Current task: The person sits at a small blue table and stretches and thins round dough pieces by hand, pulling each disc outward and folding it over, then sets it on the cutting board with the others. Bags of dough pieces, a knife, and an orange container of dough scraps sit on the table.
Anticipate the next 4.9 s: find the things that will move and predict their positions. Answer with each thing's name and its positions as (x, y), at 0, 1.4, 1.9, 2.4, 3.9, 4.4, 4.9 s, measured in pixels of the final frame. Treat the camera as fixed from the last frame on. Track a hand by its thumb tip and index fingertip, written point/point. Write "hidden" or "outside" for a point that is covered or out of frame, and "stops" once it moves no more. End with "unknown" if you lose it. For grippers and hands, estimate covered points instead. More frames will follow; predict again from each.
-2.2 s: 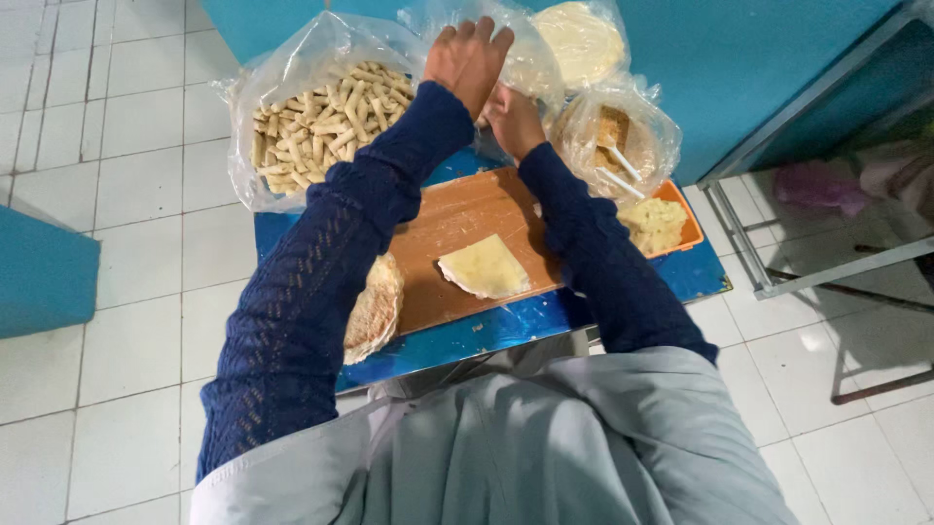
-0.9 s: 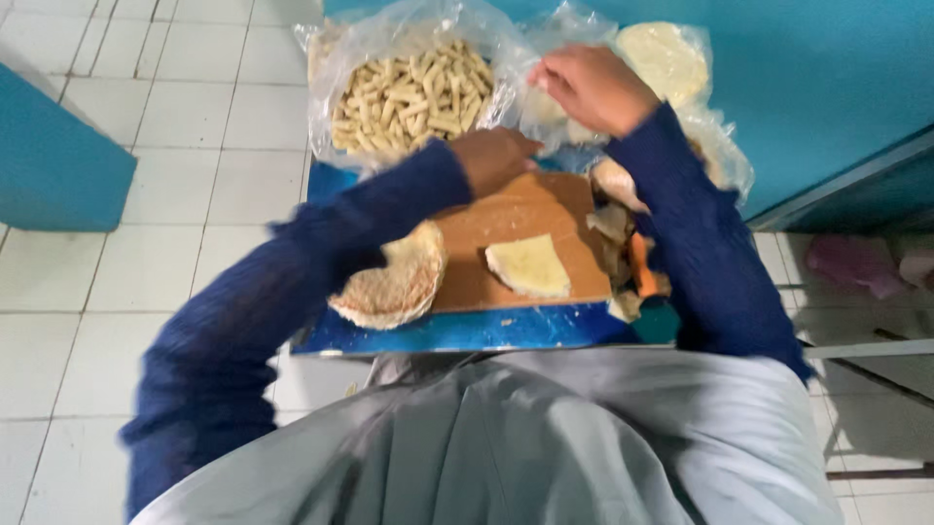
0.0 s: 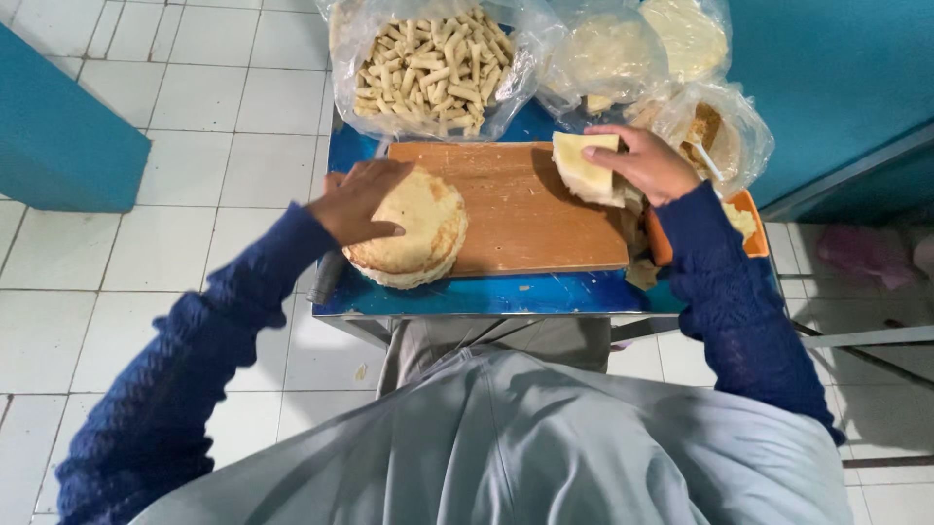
thick stack of round dough wrappers: (409, 226) (558, 202) (564, 211) (541, 166) (452, 223) (444, 218) (444, 218)
wedge of quarter-cut dough wrappers: (587, 166) (426, 152) stops
torn thin dough sheet: hidden hidden hidden hidden (611, 216) (594, 191) (556, 218)
left hand: (410, 234)/(417, 153) (553, 278)/(542, 240) (527, 197)/(517, 158) (499, 191)/(510, 189) (414, 221)/(415, 195) (577, 253)/(563, 224) (540, 195)/(552, 195)
right hand: (575, 152)/(571, 133) (598, 211)/(591, 189) (599, 218)/(607, 176) (585, 186)/(585, 180) (652, 214)/(656, 178) (636, 196)/(647, 156) (583, 255)/(590, 217)

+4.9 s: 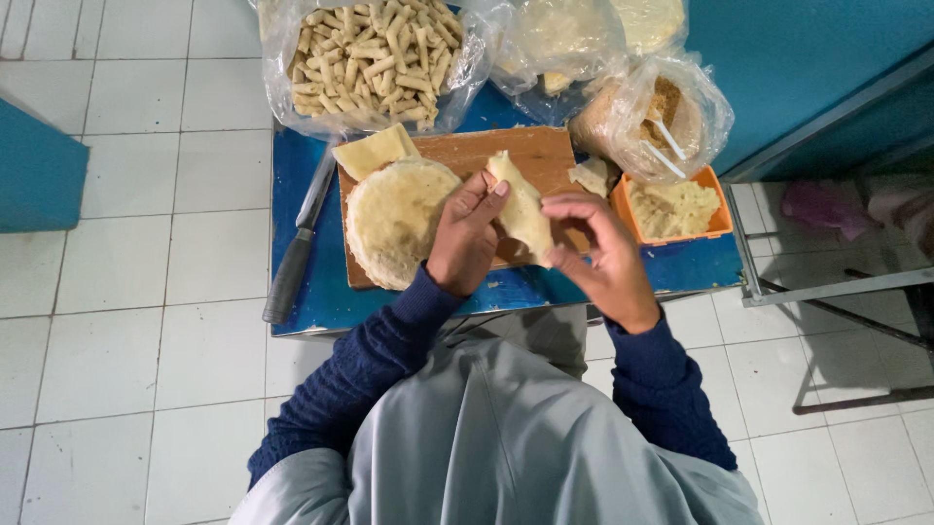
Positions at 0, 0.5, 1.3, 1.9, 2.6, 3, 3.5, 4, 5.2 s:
torn thin dough sheet: (521, 209) (519, 195) (503, 214) (549, 220) (530, 220) (528, 234) (530, 234) (518, 223) (520, 180)
left hand: (503, 185)/(515, 183) (491, 175)/(499, 177) (492, 213)/(488, 194) (539, 203)/(531, 179) (517, 192)/(510, 193) (500, 213)/(494, 210) (515, 209)/(510, 201) (519, 204)/(508, 191) (351, 130)/(368, 119)
right hand: (550, 246)/(555, 206) (534, 235)/(549, 226) (565, 223)/(560, 210) (582, 204)/(587, 202) (566, 228)/(559, 208) (554, 212)/(552, 211) (569, 210)/(567, 204) (548, 214)/(544, 206) (524, 232)/(506, 206)

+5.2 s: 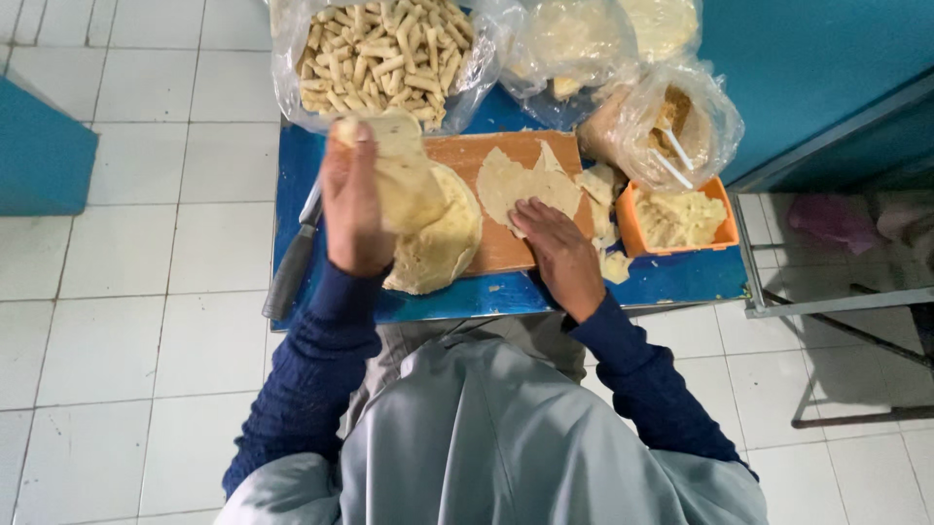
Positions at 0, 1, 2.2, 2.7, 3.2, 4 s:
thick stack of round dough wrappers: (435, 236) (435, 236) (430, 237) (480, 207) (471, 212) (471, 220)
thin round dough sheet: (397, 172) (538, 194) (534, 209) stops
left hand: (358, 128)/(375, 118) (522, 157)/(517, 122) (436, 252)/(408, 232) (485, 243)/(464, 210) (497, 247)/(472, 227) (487, 242)/(473, 214)
right hand: (527, 236)/(511, 209) (563, 171)/(570, 168) (479, 230)/(479, 206) (494, 244)/(506, 229) (500, 234)/(508, 223) (512, 228)/(512, 223)

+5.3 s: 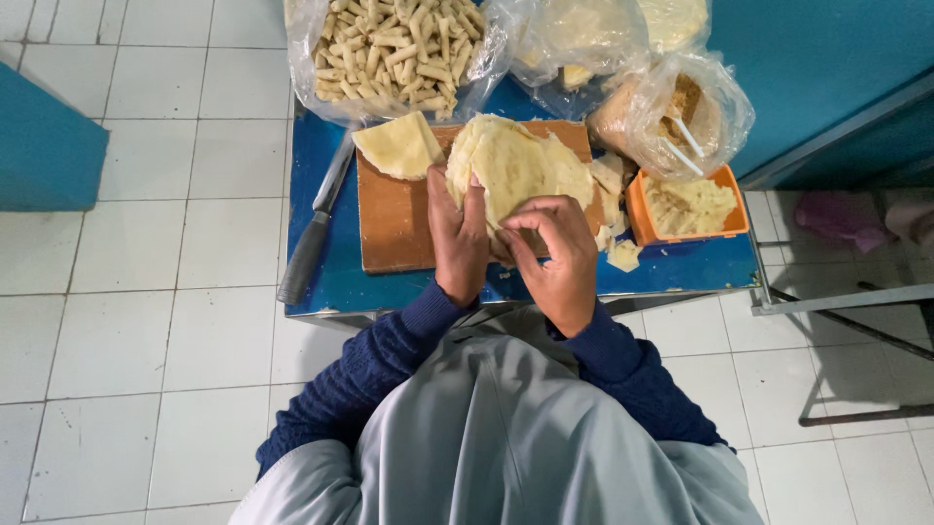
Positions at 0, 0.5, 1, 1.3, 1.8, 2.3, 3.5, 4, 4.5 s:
thick stack of round dough wrappers: (499, 175) (514, 172) (508, 180) (504, 181) (482, 188) (432, 242) (424, 245) stops
thin round dough sheet: hidden hidden (545, 204) (539, 206) (541, 202) (608, 171) (571, 262) (567, 268) (574, 282)
left hand: (472, 180)/(468, 170) (510, 209)/(490, 173) (496, 208)/(487, 173) (498, 210)/(489, 175) (463, 207)/(465, 169) (391, 236)/(384, 209) (575, 277)/(579, 279) (576, 289)/(576, 286) (558, 267)/(570, 267)
right hand: (506, 230)/(514, 220) (518, 221)/(520, 221) (566, 195)/(560, 197) (560, 194)/(549, 178) (575, 176)/(571, 184) (652, 154)/(642, 157) (591, 283)/(605, 280) (596, 286)/(604, 282) (602, 283)/(601, 283)

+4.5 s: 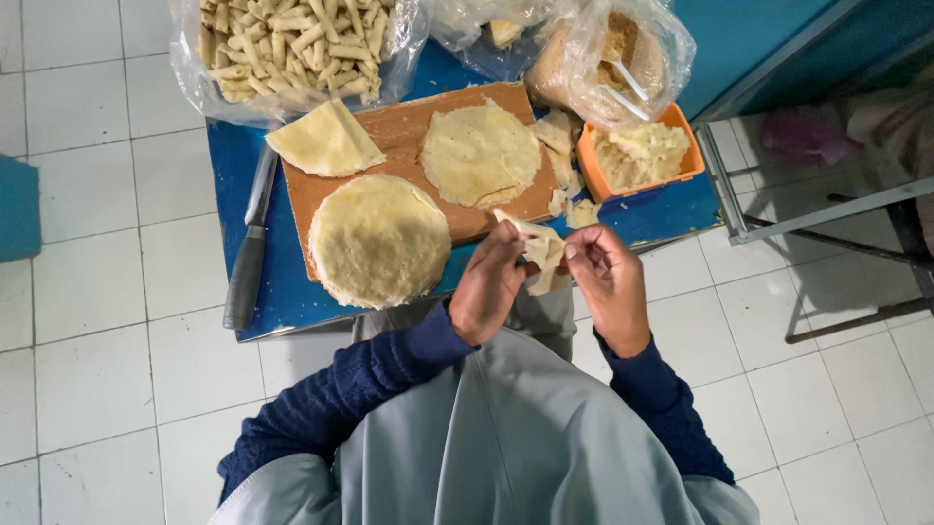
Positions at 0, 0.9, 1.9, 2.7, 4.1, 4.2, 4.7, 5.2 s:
thin round dough sheet: (540, 251) (557, 242) (520, 217) (523, 207) (553, 146) (502, 144) (474, 149) (475, 153)
thin speckled round dough sheet: hidden hidden (504, 209) (504, 198) (266, 223) (275, 222) (293, 212) (294, 218)
left hand: (521, 238)/(533, 236) (543, 257)/(528, 247) (508, 209)/(491, 204) (492, 194)/(496, 193) (218, 180)/(235, 176) (215, 188)/(234, 183) (243, 173)/(260, 182) (249, 178)/(265, 187)
right hand: (568, 247)/(567, 247) (555, 246)/(570, 223) (557, 205)/(540, 187) (566, 188)/(560, 171) (539, 101)/(545, 102) (513, 86)/(516, 86) (502, 135)/(500, 87) (503, 197)/(502, 182)

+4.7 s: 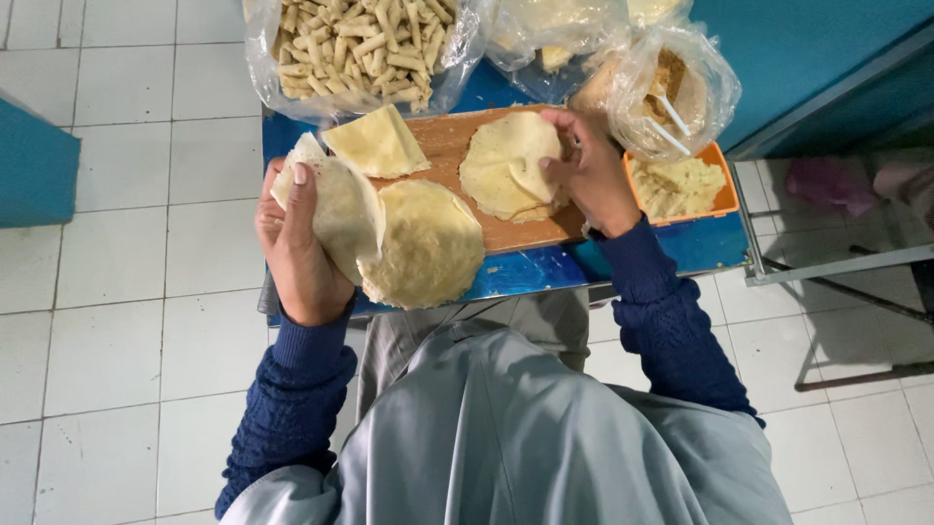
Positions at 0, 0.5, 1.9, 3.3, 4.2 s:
thick stack of round dough wrappers: (422, 244) (422, 244) (422, 244) (421, 244) (523, 247)
thin speckled round dough sheet: (339, 207) (339, 213) (513, 153) (511, 174) (514, 155)
left hand: (299, 166)/(313, 175) (304, 171)/(316, 181) (537, 99)/(527, 95) (401, 234)/(367, 198) (503, 253)/(489, 202)
right hand: (540, 154)/(543, 109) (533, 214)/(534, 199) (560, 134)/(560, 128) (529, 128)/(537, 122) (559, 255)/(577, 221)

